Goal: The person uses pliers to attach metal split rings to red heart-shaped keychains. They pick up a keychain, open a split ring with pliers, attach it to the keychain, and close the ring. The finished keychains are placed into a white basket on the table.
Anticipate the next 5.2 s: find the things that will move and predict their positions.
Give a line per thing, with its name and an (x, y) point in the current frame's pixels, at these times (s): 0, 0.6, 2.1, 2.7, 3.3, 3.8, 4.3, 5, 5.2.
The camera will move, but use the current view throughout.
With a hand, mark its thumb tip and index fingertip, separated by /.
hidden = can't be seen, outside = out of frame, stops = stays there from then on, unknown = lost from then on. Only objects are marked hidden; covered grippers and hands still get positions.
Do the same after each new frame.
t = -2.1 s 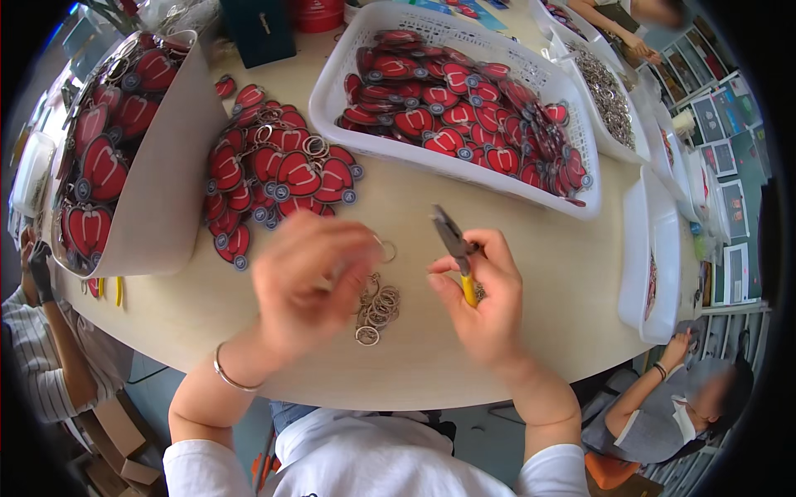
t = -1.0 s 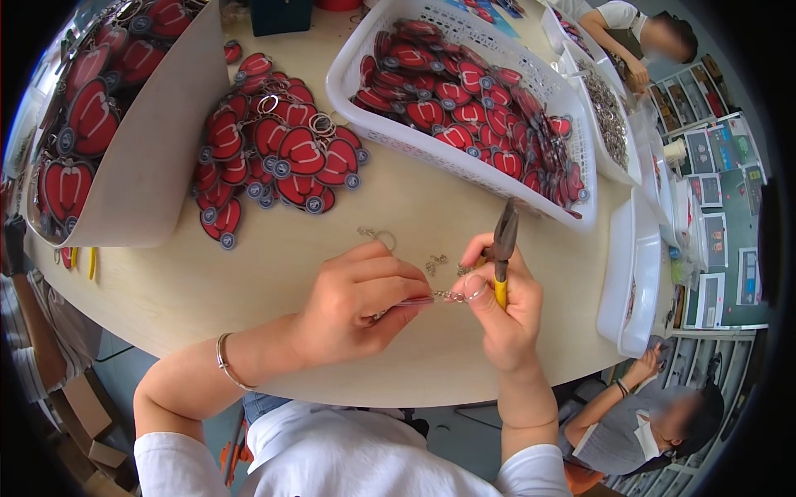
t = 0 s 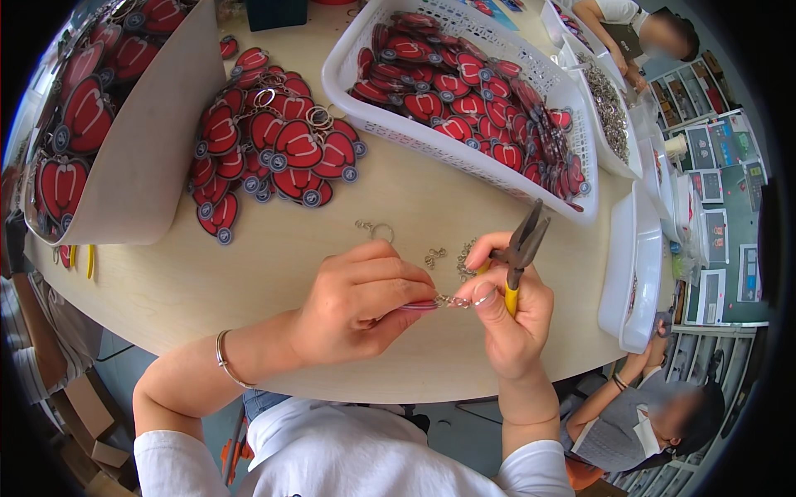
yellow-handled pliers: (520, 253) (501, 281) (461, 331) (437, 339) (453, 324) (454, 322) (440, 304) (541, 309) (561, 285)
red heart charm: (413, 306) (396, 307) (365, 318) (361, 330) (366, 329) (366, 325) (355, 290) hidden hidden
left hand: (417, 311)/(430, 296) (391, 298)/(417, 281) (381, 316)/(397, 312) (363, 323)/(382, 300) (350, 307)/(389, 299) (385, 327)/(402, 315) (384, 296)/(377, 283) (550, 160)/(555, 126) (561, 179)/(558, 152)
right hand: (473, 291)/(457, 297) (458, 300)/(461, 297) (462, 341)/(488, 330) (425, 357)/(439, 342) (440, 336)/(450, 315) (439, 337)/(452, 317) (427, 323)/(448, 313) (509, 290)/(507, 275) (522, 271)/(517, 256)

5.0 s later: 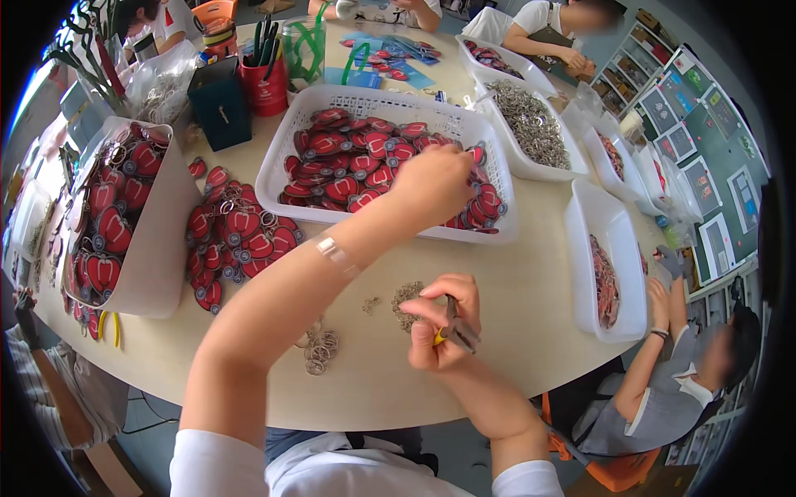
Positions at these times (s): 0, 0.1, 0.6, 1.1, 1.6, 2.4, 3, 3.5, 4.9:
yellow-handled pliers: (453, 326) (471, 302) (383, 278) (398, 269) (400, 270) (391, 269) (387, 271) (372, 288) (375, 287)
red heart charm: hidden hidden (340, 101) (297, 276) (309, 287) (312, 290) (337, 307) (335, 318) (294, 295)
left hand: (464, 200)/(462, 169) (493, 211)/(486, 188) (340, 95)/(332, 91) (291, 267)/(283, 257) (309, 282)/(298, 273) (313, 286)/(301, 275) (340, 308)/(337, 295) (347, 326)/(336, 312) (294, 298)/(294, 280)
right hand: (415, 315)/(415, 304) (428, 298)/(423, 288) (386, 296)/(395, 293) (397, 293)/(404, 285) (401, 293)/(408, 284) (391, 293)/(396, 282) (364, 305)/(372, 297) (360, 319)/(367, 310) (346, 314)/(355, 304)

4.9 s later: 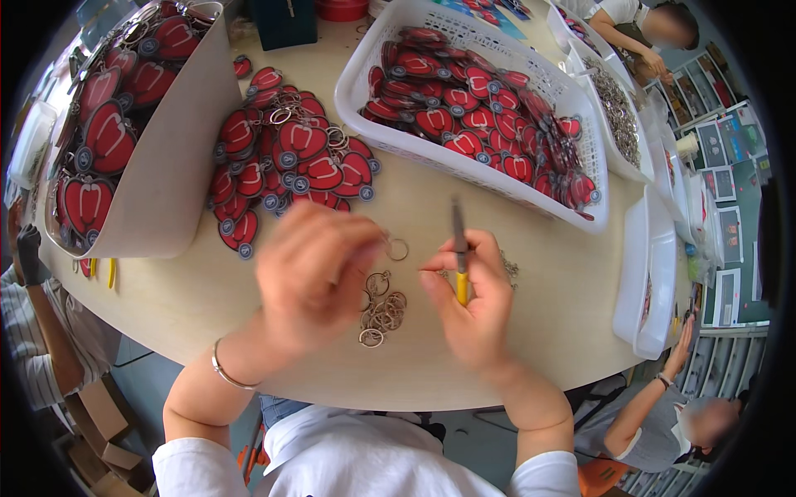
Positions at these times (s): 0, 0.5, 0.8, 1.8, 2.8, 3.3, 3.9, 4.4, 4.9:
yellow-handled pliers: (460, 251) (403, 223) (416, 224) (435, 223) (491, 248) (497, 257) (468, 325) (461, 335) (461, 341)
red heart charm: (363, 252) (340, 218) (338, 219) (366, 243) (428, 287) (411, 294) (368, 312) (361, 319) (359, 319)
metal key ring with chain: (397, 248) (397, 248) (397, 248) (423, 254) (411, 301) (418, 298) hidden hidden hidden
left hand: (359, 253)/(371, 233) (359, 219)/(353, 204) (361, 219)/(354, 205) (386, 247)/(387, 231) (419, 296)/(426, 280) (401, 293)/(416, 274) (373, 309)/(386, 294) (367, 317)/(386, 306) (364, 319)/(380, 310)
right hand: (417, 279)/(431, 268) (399, 257)/(415, 240) (412, 266)/(430, 242) (427, 254)/(440, 250) (468, 302)/(449, 302) (463, 312)/(453, 294) (435, 349)/(481, 337) (434, 349)/(477, 346) (447, 350)/(475, 343)

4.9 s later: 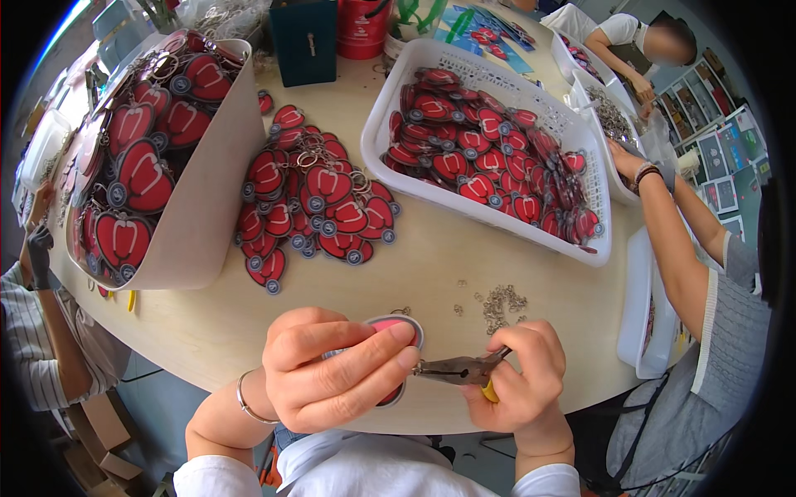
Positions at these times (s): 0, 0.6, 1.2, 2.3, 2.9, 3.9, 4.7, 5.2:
yellow-handled pliers: (474, 370) (473, 375) (474, 366) (643, 271) (531, 250) (495, 250) (497, 284) (493, 312)
red heart charm: hidden hidden hidden hidden hidden (422, 303) (433, 331) (430, 342)
left hand: (392, 354)/(409, 348) (394, 357)/(408, 352) (397, 351)/(414, 340) (531, 274)/(545, 243) (525, 179)/(515, 171) (416, 283)/(421, 274) (442, 319)/(444, 316) (440, 323)/(447, 326)
right hand: (461, 378)/(487, 372) (449, 384)/(492, 381) (458, 372)/(498, 374) (636, 264)/(615, 259) (515, 262)/(519, 262) (470, 276)/(475, 275) (452, 321)/(457, 311) (444, 332)/(461, 320)

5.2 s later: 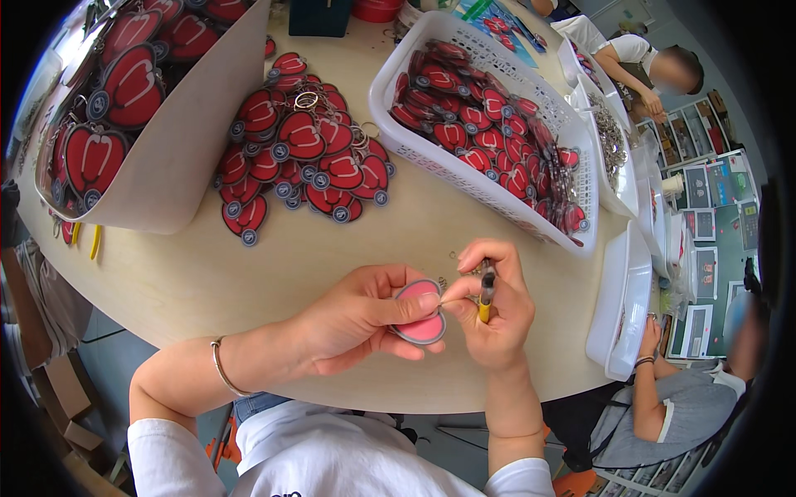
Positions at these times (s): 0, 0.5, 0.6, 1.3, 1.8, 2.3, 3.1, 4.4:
yellow-handled pliers: (486, 286) (503, 302) (500, 283) (453, 314) (451, 296) (421, 261) (446, 258) (537, 245)
red heart charm: (418, 312) (412, 312) (408, 314) (403, 319) (410, 311) (373, 270) (397, 278) (412, 298)
metal key ring with chain: hidden hidden hidden hidden hidden hidden (429, 290) (497, 281)
left hand: (432, 291)/(435, 297) (436, 329)/(428, 305) (433, 336)/(425, 315) (395, 320)/(415, 303) (387, 316)/(411, 299) (378, 267)/(395, 253) (392, 278)/(407, 269) (408, 304)/(421, 296)
right hand: (434, 302)/(452, 291) (444, 320)/(452, 305) (446, 323)/(450, 307) (433, 321)/(457, 319) (435, 310)/(453, 306) (423, 296)/(432, 280) (445, 285)/(456, 276) (490, 277)/(505, 270)

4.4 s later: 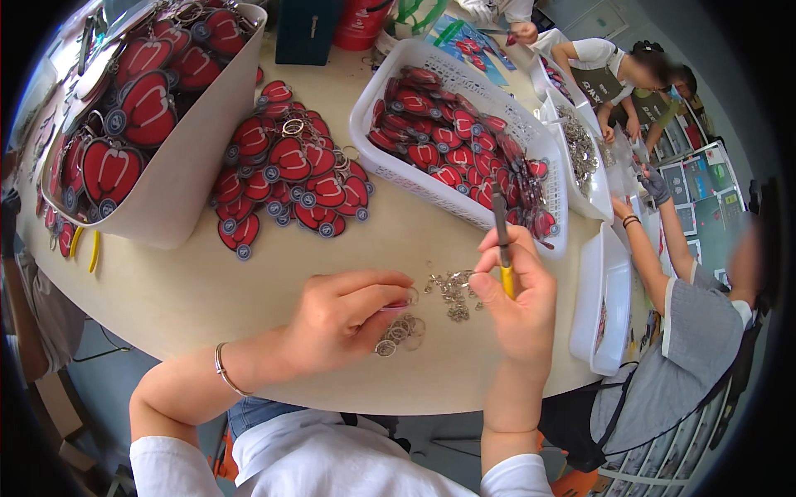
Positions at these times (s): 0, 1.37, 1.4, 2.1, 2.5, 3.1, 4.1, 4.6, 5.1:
yellow-handled pliers: (504, 246) (517, 254) (518, 253) (443, 335) (442, 338) (439, 339) (422, 356) stops
red heart charm: (394, 302) (398, 330) (398, 331) (369, 320) (371, 320) (371, 318) (371, 327) (367, 336) (360, 329)
metal key ring with chain: (470, 281) (466, 305) (466, 305) hidden hidden hidden hidden hidden hidden
left hand: (391, 308)/(401, 299) (400, 327)/(410, 319) (398, 326)/(410, 318) (364, 315)/(388, 308) (371, 321)/(390, 307) (367, 320)/(390, 300) (364, 333)/(379, 321) (361, 335)/(376, 330) (350, 328)/(367, 330)
right hand: (462, 277)/(476, 271) (470, 305)/(481, 298) (470, 306)/(482, 298) (422, 352)/(456, 345) (423, 352)/(457, 347) (426, 350)/(458, 350) (411, 366)/(439, 364) (429, 365)/(442, 354) (430, 368)/(444, 360)

